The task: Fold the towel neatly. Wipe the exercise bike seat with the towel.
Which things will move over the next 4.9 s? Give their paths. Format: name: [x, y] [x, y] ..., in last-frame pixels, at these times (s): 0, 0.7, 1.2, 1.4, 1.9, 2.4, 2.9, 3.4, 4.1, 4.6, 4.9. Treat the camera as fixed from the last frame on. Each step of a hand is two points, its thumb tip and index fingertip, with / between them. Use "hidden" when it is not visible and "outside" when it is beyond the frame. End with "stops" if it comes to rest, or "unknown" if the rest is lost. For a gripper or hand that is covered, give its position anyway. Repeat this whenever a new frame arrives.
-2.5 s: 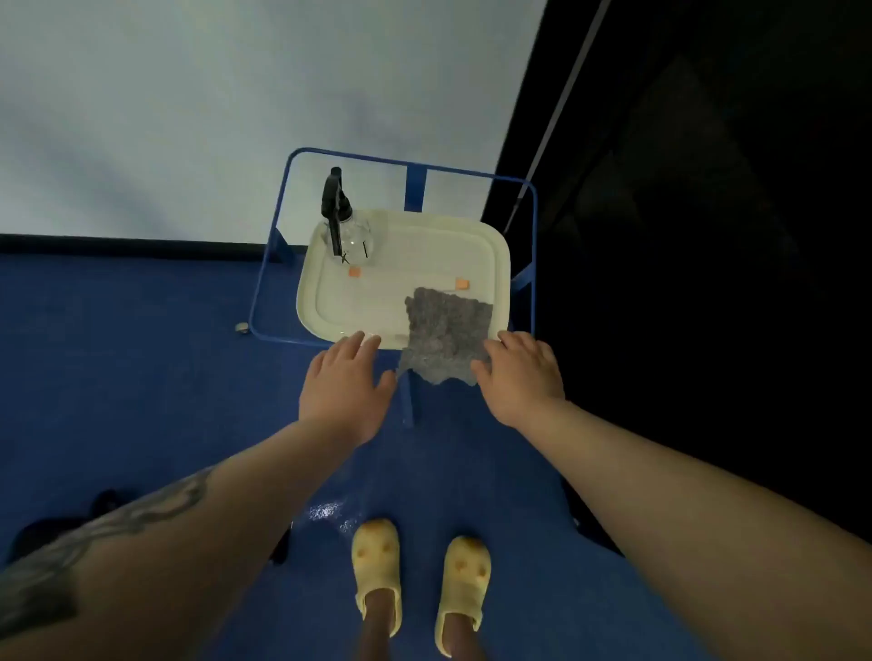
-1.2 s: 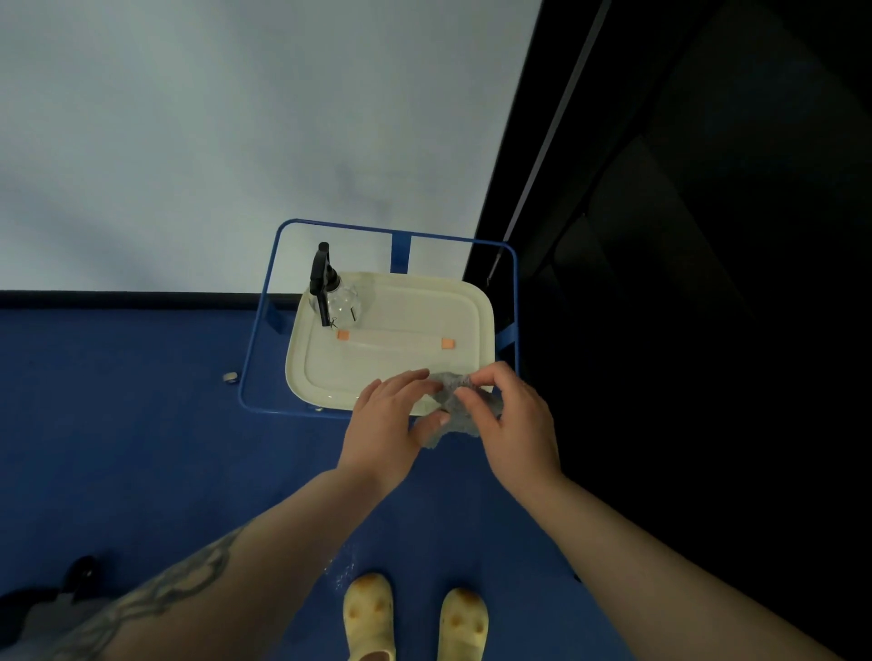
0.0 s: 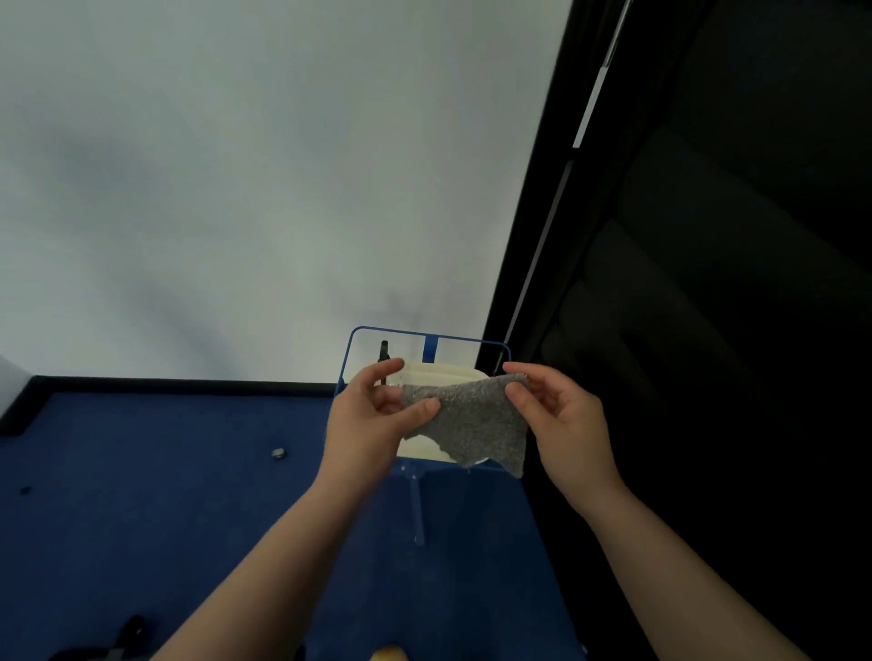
gray towel: [467, 420] [446, 416] [444, 400] [439, 407] [451, 375] [437, 389] [448, 358] [435, 387] [292, 589] hidden hidden
left hand: [434, 403]/[411, 366] [411, 358]/[413, 384] [433, 412]/[412, 342] [433, 456]/[444, 371] [430, 374]/[429, 370] [413, 400]/[420, 398] [431, 384]/[435, 379] [315, 392]/[320, 373] outside unknown
right hand: [510, 386]/[501, 369] [477, 383]/[509, 328] [481, 407]/[484, 365] [481, 398]/[482, 382] [480, 365]/[475, 351] [473, 358]/[475, 340] [464, 341]/[449, 321] [438, 365]/[437, 352] [273, 582]/[269, 571] unknown

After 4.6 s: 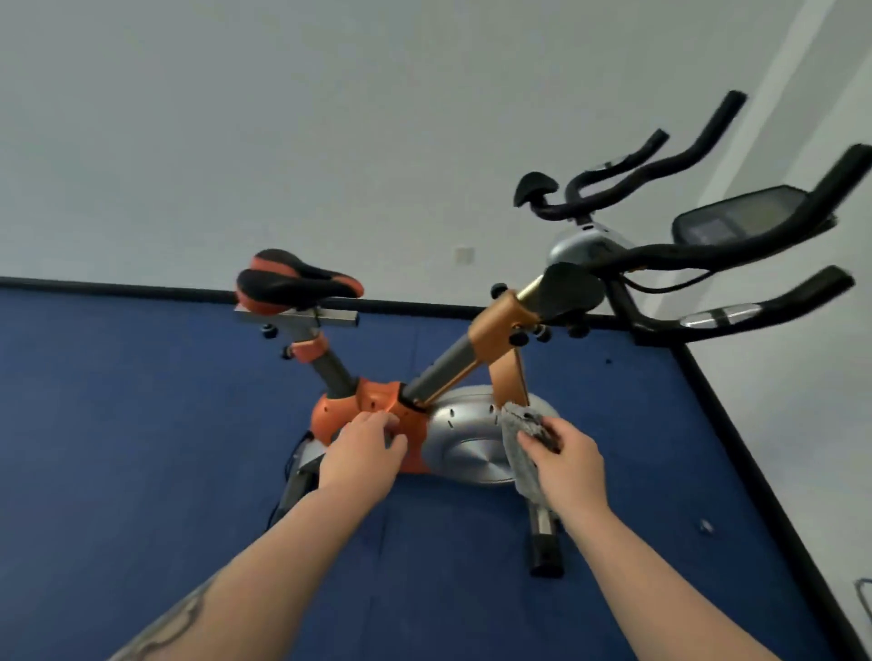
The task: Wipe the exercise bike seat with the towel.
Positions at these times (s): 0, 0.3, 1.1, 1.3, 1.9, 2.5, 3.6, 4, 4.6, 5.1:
gray towel: [522, 448] [336, 420] [258, 305] [252, 291] [263, 245] [245, 267] [258, 271] [260, 271] [290, 274] [316, 277]
left hand: [401, 430]/[401, 419] [218, 413]/[224, 404] [195, 301]/[198, 296] [201, 287]/[206, 283] [214, 261]/[226, 258] [228, 265]/[240, 262] [232, 268]/[247, 264] [238, 270]/[251, 264] [245, 274]/[257, 267] [270, 271]/[287, 273]
right hand: [522, 428]/[523, 419] [332, 395]/[339, 383] [256, 292]/[260, 283] [251, 278]/[254, 271] [259, 244]/[270, 236] [232, 271]/[252, 264] [253, 281]/[262, 269] [249, 280]/[264, 269] [282, 281]/[298, 271] [310, 289]/[321, 272]

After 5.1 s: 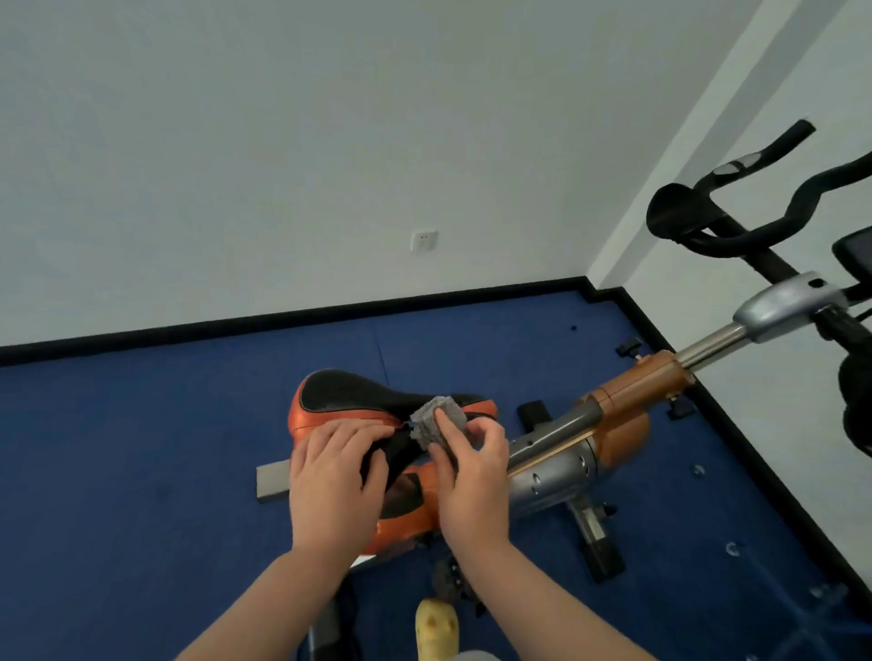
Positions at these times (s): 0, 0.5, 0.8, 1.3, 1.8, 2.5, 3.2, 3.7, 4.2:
gray towel: [436, 421] [465, 400] [455, 398] [462, 394] [428, 397] [389, 392] [354, 384] [347, 407] [314, 386]
left hand: [375, 451]/[389, 433] [376, 446]/[389, 436] [376, 443]/[385, 434] [371, 445]/[370, 437] [370, 444]/[370, 435] [347, 450]/[334, 431] [347, 457]/[332, 435] [344, 462]/[325, 436] [336, 481]/[312, 451]
right hand: [437, 447]/[441, 409] [476, 420]/[475, 389] [473, 408]/[464, 385] [475, 395]/[465, 383] [439, 393]/[423, 383] [401, 397]/[388, 375] [364, 387]/[348, 363] [357, 422]/[335, 401] [328, 394]/[309, 375]

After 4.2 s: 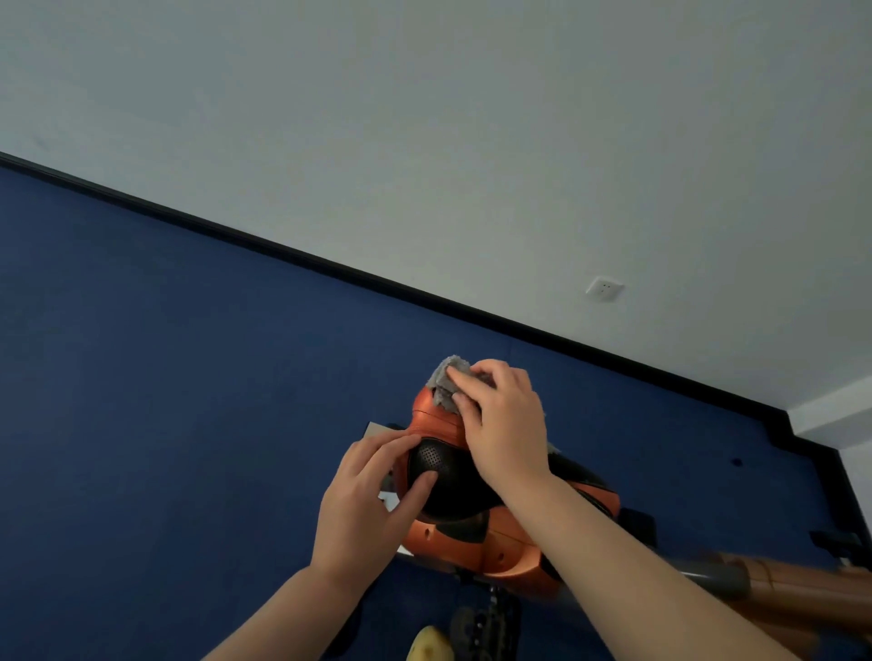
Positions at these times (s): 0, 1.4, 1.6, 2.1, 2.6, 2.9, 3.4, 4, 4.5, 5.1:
gray towel: [451, 382] [426, 378] [428, 382] [476, 376] [502, 396] [525, 426] [575, 461] [584, 518] [493, 522] [441, 533]
left hand: [432, 481]/[424, 440] [431, 447]/[430, 408] [423, 431]/[426, 400] [451, 416]/[458, 387] [476, 428]/[491, 405] [484, 442]/[504, 421] [496, 457]/[517, 439] [488, 452]/[517, 434] [468, 429]/[496, 419] [433, 462]/[473, 438]
right hand: [460, 396]/[452, 370] [433, 374]/[422, 371] [433, 382]/[421, 377] [481, 379]/[474, 364] [505, 397]/[491, 390] [531, 421]/[516, 415] [582, 458]/[566, 449] [606, 510]/[629, 512] [518, 510]/[520, 494] [477, 516]/[494, 507]

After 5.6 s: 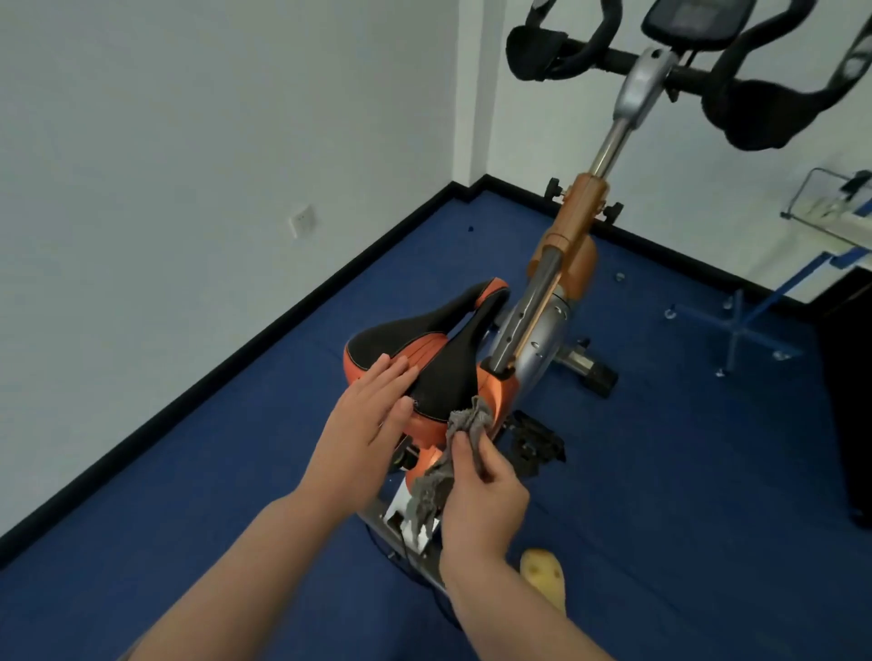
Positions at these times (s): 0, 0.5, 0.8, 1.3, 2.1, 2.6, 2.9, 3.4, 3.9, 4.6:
gray towel: [450, 454] [462, 436] [482, 407] [429, 334] [384, 373] [382, 412] [385, 413] [415, 436] [356, 380] [392, 316]
left hand: [411, 393]/[417, 360] [410, 397]/[416, 360] [417, 383]/[419, 361] [441, 399]/[427, 374] [451, 418]/[424, 395] [455, 386]/[434, 372] [465, 380]/[445, 358] [468, 381]/[448, 356] [449, 377]/[431, 364] [440, 375]/[407, 363]
right hand: [463, 430]/[474, 420] [472, 412]/[478, 396] [483, 386]/[475, 371] [432, 335]/[411, 319] [400, 355]/[370, 365] [381, 397]/[374, 415] [382, 409]/[381, 428] [410, 440]/[412, 454] [352, 370]/[345, 383] [370, 322]/[359, 334]

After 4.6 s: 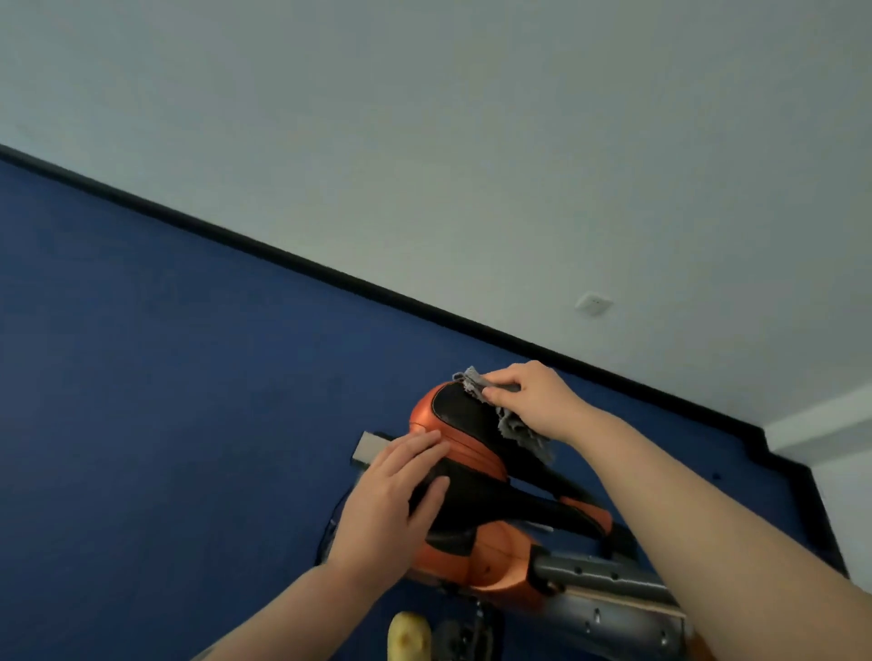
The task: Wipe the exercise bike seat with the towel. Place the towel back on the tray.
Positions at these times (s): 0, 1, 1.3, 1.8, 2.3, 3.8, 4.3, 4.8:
gray towel: [501, 409] outside hidden hidden hidden outside outside outside
left hand: [449, 475]/[451, 439] outside unknown

